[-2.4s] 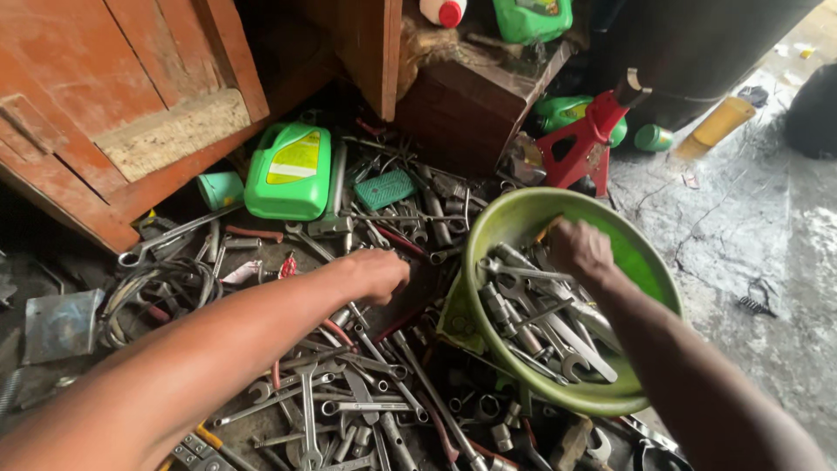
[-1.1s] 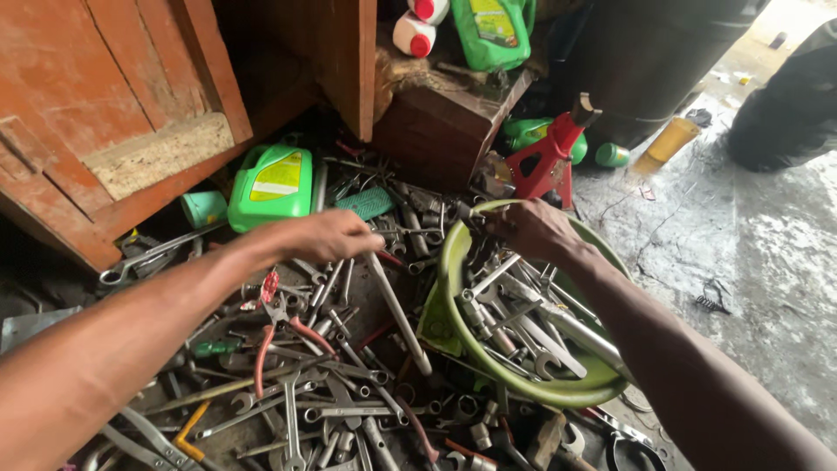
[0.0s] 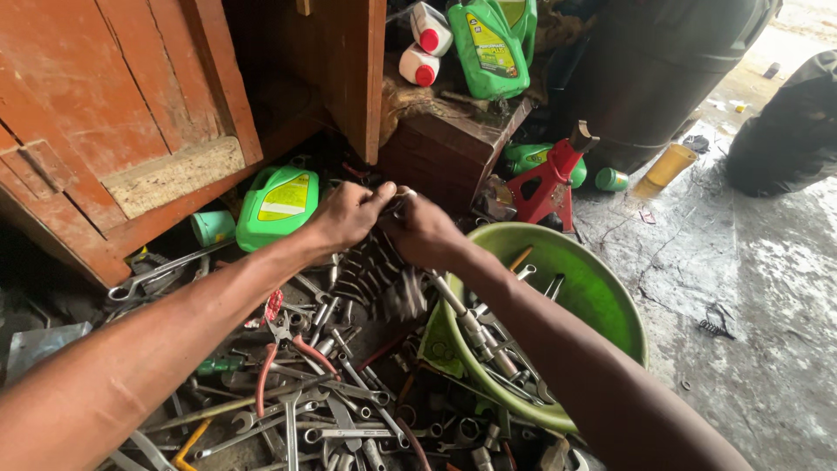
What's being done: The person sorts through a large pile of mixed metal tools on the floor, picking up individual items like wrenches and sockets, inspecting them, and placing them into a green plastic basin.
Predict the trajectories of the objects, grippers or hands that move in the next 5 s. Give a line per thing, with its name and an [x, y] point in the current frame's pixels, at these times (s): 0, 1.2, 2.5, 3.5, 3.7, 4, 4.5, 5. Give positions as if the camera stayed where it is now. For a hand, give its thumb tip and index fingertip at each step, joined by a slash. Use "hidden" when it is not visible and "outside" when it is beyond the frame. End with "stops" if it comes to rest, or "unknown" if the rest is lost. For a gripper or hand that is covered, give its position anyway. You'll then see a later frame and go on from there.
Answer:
long double-ended socket wrench: [438, 279] [471, 267] [403, 209] [349, 237] [363, 245] [348, 227] [332, 232] [344, 243]
dark striped rag: [379, 272] [424, 265] [418, 298] [422, 286] [446, 322] [454, 292] [389, 311] [398, 321]
left hand: [391, 187]/[358, 226] [388, 223]/[373, 257] [397, 273]/[392, 273] [365, 220]/[348, 222] [380, 214]/[350, 222] [365, 200]/[330, 211] [332, 196]/[321, 217] [360, 211]/[340, 220]
right hand: [379, 220]/[380, 207] [428, 256]/[433, 271] [427, 247]/[438, 260] [426, 255]/[436, 267] [446, 303]/[441, 294] [470, 274]/[470, 279] [386, 261]/[389, 258] [419, 269]/[419, 268]

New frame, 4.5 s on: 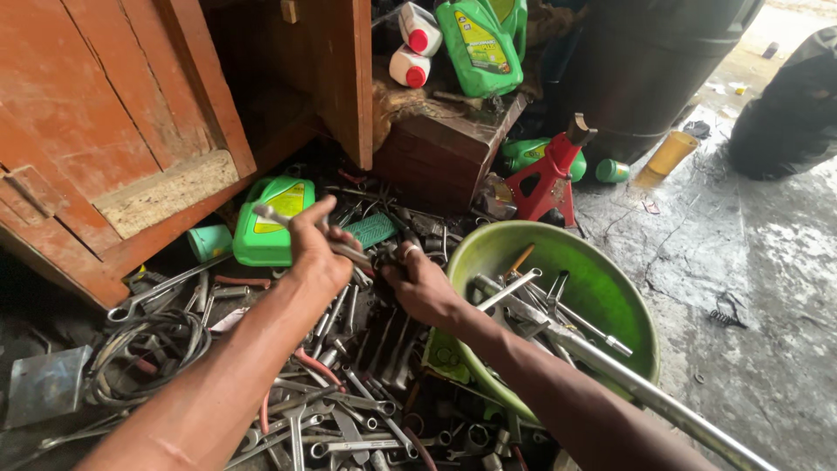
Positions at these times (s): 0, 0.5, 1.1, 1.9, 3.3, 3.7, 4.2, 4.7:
long double-ended socket wrench: [330, 243] [343, 254] [324, 243] [310, 251] [307, 260] [292, 260] [332, 291] [363, 308]
dark striped rag: [392, 321] [403, 330] [400, 287] [458, 254] [406, 283] [456, 269] [467, 287] [434, 287]
left hand: [330, 205]/[320, 227] [359, 219]/[338, 229] [342, 213]/[324, 235] [292, 216]/[285, 242] [312, 230]/[301, 242] [293, 226]/[285, 235] [360, 250]/[350, 251] [353, 303]/[359, 314]
right hand: [387, 270]/[391, 266] [421, 275]/[422, 274] [404, 284]/[394, 274] [459, 227]/[434, 252] [393, 335]/[409, 339] [469, 292]/[473, 296] [468, 244]/[464, 250] [436, 267]/[437, 257]

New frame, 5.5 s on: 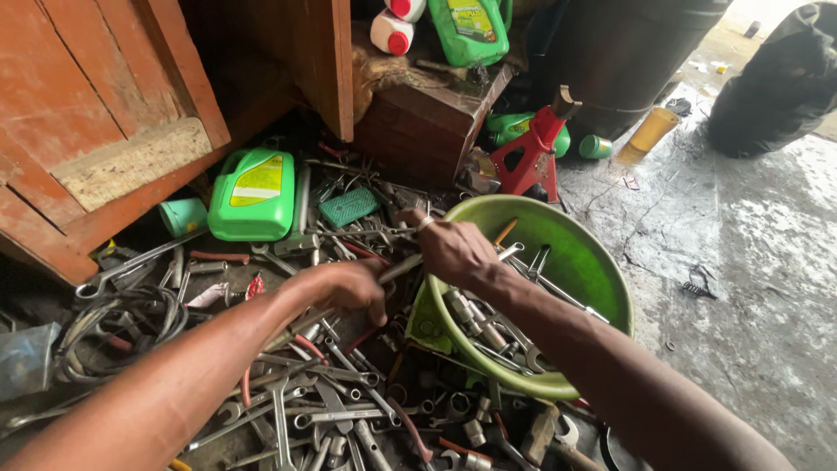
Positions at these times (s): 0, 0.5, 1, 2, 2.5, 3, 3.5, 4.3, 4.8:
long double-ended socket wrench: [356, 290] [415, 276] [486, 264] [452, 300] stops
dark striped rag: [425, 249] [434, 283] [496, 276] [452, 265] [384, 243] [404, 199] [341, 244] [429, 267] [401, 280]
offset double ring spanner: hidden hidden hidden [331, 293] [384, 280] [415, 242] [365, 188] [438, 227] [349, 242]
left hand: [382, 316]/[378, 296] [418, 242]/[427, 252] [332, 313]/[338, 309] [336, 308]/[343, 308] [374, 258]/[378, 250] [346, 252]/[375, 285] [326, 216]/[377, 211] [388, 248]/[381, 264] [333, 220]/[347, 232]
right hand: [434, 239]/[410, 221] [417, 236]/[410, 262] [495, 263]/[500, 265] [456, 257]/[460, 251] [389, 242]/[387, 235] [418, 163]/[409, 195] [344, 207]/[351, 215] [423, 225]/[419, 250] [384, 268]/[387, 266]

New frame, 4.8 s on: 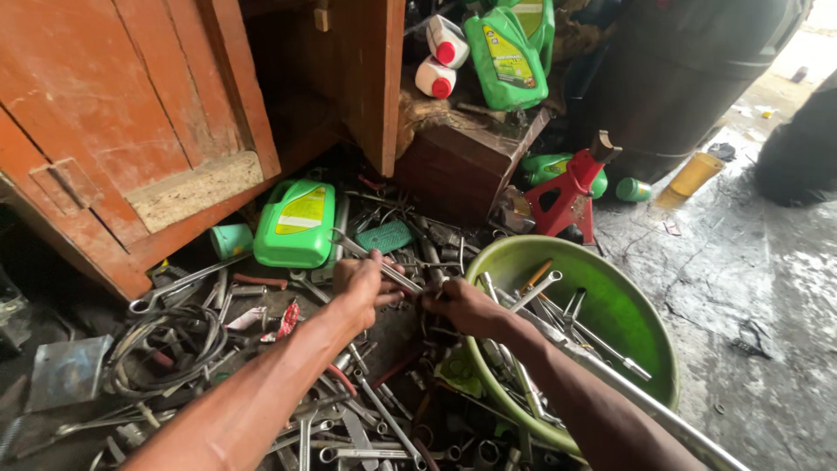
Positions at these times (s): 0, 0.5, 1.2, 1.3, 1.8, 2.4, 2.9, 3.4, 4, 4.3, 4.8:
dark striped rag: [438, 314] [484, 300] [446, 329] [440, 327] [413, 339] [375, 323] [391, 353] [590, 228] [401, 311] [398, 327] [468, 299]
offset double ring spanner: [390, 273] [351, 271] [359, 276] [358, 275] [347, 275] [348, 272] [336, 270] [242, 313] [351, 256] [351, 249] [371, 265]
left hand: [376, 251]/[388, 264] [332, 250]/[341, 259] [329, 259]/[344, 263] [328, 258]/[345, 263] [326, 254]/[337, 259] [327, 249]/[335, 255] [324, 239]/[319, 246] [248, 291]/[245, 294] [335, 245]/[348, 250] [340, 237]/[358, 243] [354, 232]/[376, 244]
right hand: [423, 301]/[424, 300] [494, 298]/[481, 269] [420, 285]/[418, 270] [419, 283]/[414, 267] [401, 298]/[393, 278] [394, 307]/[397, 296] [387, 307]/[382, 305] [561, 218]/[549, 220] [404, 276]/[384, 272] [394, 297]/[395, 294] [443, 278]/[449, 274]

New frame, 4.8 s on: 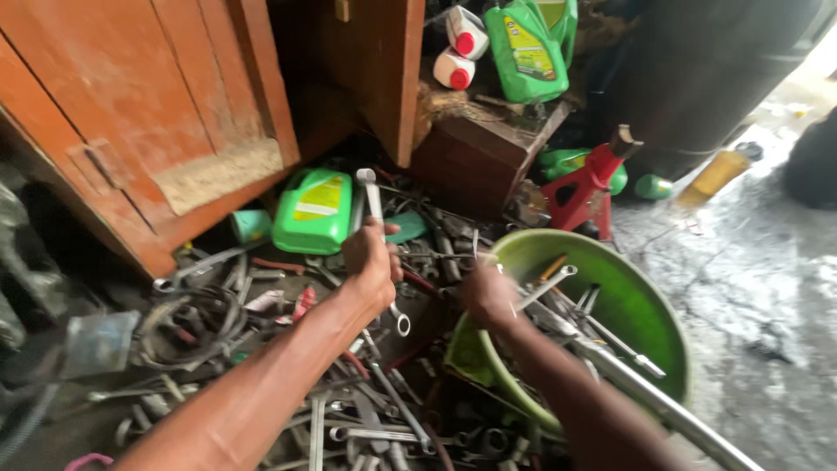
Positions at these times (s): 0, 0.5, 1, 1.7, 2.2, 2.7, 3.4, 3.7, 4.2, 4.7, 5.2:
dark striped rag: [479, 290] [417, 280] [438, 285] [453, 264] [457, 297] [462, 288] [447, 296] [447, 309] [445, 306] [450, 309] [468, 324]
offset double ring spanner: [385, 251] [416, 280] [440, 293] [462, 264] [419, 294] [450, 268] [428, 279] [413, 273] [408, 278] [405, 283] [411, 287]
left hand: [370, 218]/[391, 230] [402, 235]/[433, 247] [423, 265]/[436, 286] [404, 282]/[401, 292] [407, 297]/[409, 303] [417, 276]/[411, 291] [418, 286]/[413, 303] [420, 275]/[412, 290] [420, 280]/[419, 294] [416, 288]/[417, 295] [417, 282]/[414, 288]
right hand: [455, 269]/[460, 266] [405, 269]/[400, 252] [430, 266]/[419, 269] [459, 225]/[447, 219] [464, 264]/[468, 284] [470, 266]/[472, 257] [460, 267]/[457, 255] [465, 265]/[470, 248] [470, 259]/[467, 268] [468, 269]/[472, 264] [461, 273]/[461, 281]

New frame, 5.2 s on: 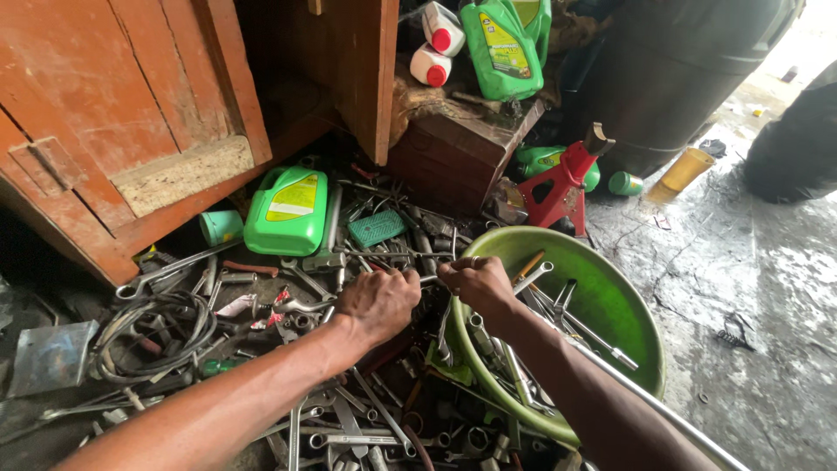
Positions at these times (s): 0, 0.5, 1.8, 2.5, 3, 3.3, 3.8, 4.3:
dark striped rag: [451, 321] [433, 324] [577, 293] [586, 318] [562, 286] [467, 235] [487, 249] [474, 253]
offset double ring spanner: [392, 285] [390, 296] [479, 309] [507, 275] hidden hidden hidden hidden
left hand: [398, 281]/[395, 287] [388, 292]/[382, 303] [475, 276]/[484, 283] [516, 253]/[520, 253] [394, 273]/[396, 273] [377, 279]/[381, 277] [414, 269]/[404, 259] [388, 266]/[390, 271]
right hand: [442, 270]/[443, 277] [435, 289]/[438, 288] [584, 203]/[580, 213] [574, 275]/[581, 271] [551, 294]/[570, 288] [481, 212]/[489, 221] [493, 234]/[498, 233] [479, 240]/[486, 245]

